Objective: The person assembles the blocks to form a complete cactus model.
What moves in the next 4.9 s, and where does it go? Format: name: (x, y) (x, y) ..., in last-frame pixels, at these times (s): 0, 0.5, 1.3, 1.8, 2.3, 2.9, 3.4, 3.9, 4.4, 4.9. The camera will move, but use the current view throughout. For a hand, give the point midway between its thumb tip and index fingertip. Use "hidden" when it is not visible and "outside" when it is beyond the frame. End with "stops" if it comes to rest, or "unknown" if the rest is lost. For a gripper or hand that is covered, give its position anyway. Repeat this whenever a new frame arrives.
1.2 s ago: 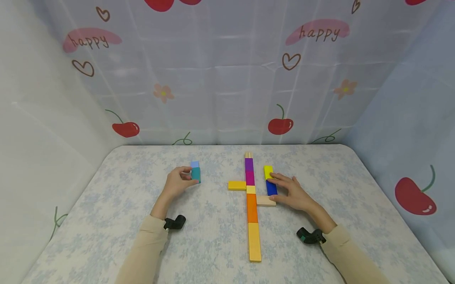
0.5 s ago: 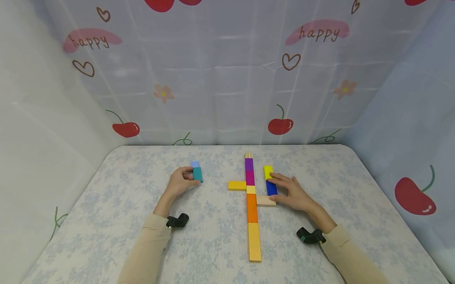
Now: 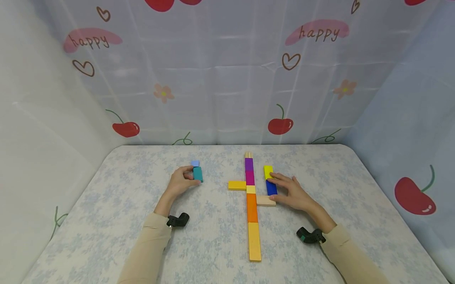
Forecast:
teal rectangular block: (198, 174) (198, 174) (214, 170) (226, 171) (228, 173) stops
left hand: (198, 174) (197, 174) (213, 169) (226, 169) (228, 172) (228, 173) (229, 174) (227, 174) (208, 163) (195, 161)

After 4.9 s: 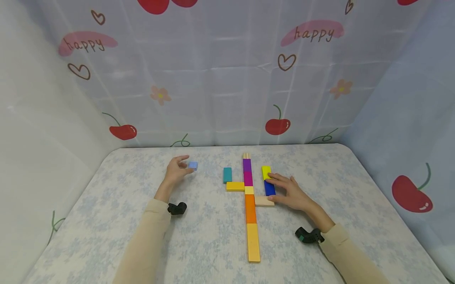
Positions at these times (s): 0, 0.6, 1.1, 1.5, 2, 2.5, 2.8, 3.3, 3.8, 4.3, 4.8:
small light blue square block: (193, 166) (193, 165) (194, 166) (194, 166) (200, 163) (219, 160) (225, 161) (227, 163) stops
left hand: (193, 163) (194, 165) (193, 165) (193, 166) (199, 162) (219, 160) (224, 161) stops

